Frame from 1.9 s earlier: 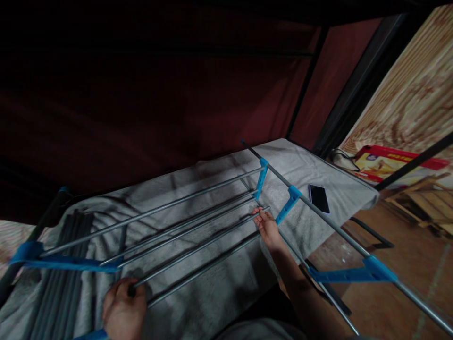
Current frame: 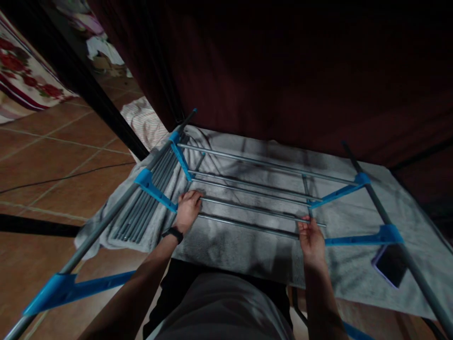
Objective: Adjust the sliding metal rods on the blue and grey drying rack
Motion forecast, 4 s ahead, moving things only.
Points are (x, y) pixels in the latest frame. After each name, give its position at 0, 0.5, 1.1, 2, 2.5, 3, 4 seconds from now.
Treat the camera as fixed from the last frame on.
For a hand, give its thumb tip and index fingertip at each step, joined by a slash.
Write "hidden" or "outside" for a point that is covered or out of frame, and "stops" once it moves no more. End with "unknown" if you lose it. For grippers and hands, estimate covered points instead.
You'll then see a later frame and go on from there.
grey metal rod: (251, 209) (254, 211) (252, 210) (243, 208) stops
left hand: (199, 201)/(204, 198) (203, 202)/(210, 200) (203, 203)/(211, 200) (215, 206)/(216, 203) (220, 211)/(224, 207) (219, 210)/(223, 209) (224, 210)/(226, 206)

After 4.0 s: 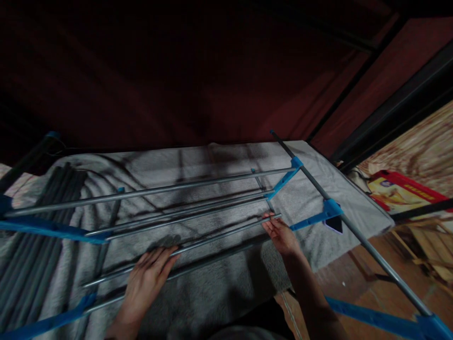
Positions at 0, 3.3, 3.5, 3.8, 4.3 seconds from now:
left hand: (175, 262)/(179, 251) (185, 252)/(183, 252) (182, 251)/(182, 252) (186, 256)/(182, 250) (170, 255)/(169, 250)

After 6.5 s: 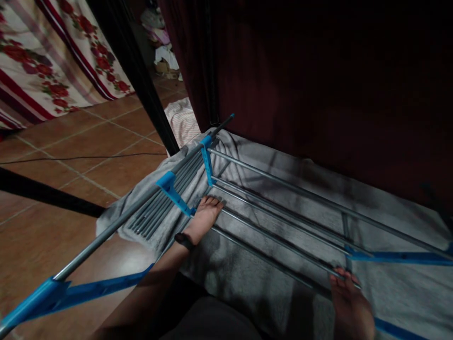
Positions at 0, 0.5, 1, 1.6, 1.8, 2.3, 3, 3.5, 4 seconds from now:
grey metal rod: (268, 235) (269, 235) (271, 236) (295, 238) (344, 248) outside (257, 225) (254, 226) (248, 219)
left hand: (218, 209)/(223, 209) (221, 211)/(227, 209) (222, 212)/(227, 212) (225, 211)/(230, 208) (224, 210)/(230, 203) (225, 207)/(230, 202) (245, 243)/(252, 243) (232, 219)/(242, 216) (226, 214)/(233, 210)

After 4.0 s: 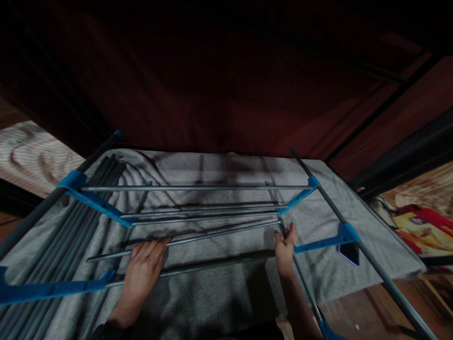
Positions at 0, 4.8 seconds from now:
grey metal rod: (193, 240) (212, 245)
left hand: (162, 251)/(172, 240) (183, 253)/(178, 250)

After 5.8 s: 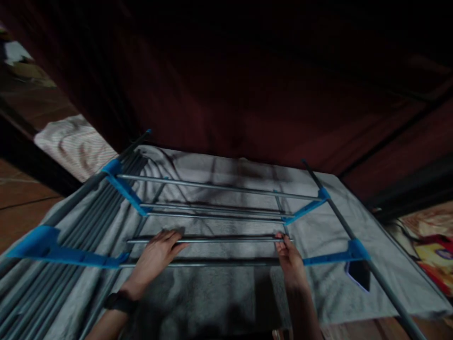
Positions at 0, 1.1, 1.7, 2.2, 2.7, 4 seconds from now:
left hand: (185, 243)/(182, 240) (170, 245)/(180, 242) (172, 245)/(181, 242) (174, 245)/(181, 243) (180, 246)/(182, 241) (187, 246)/(184, 244)

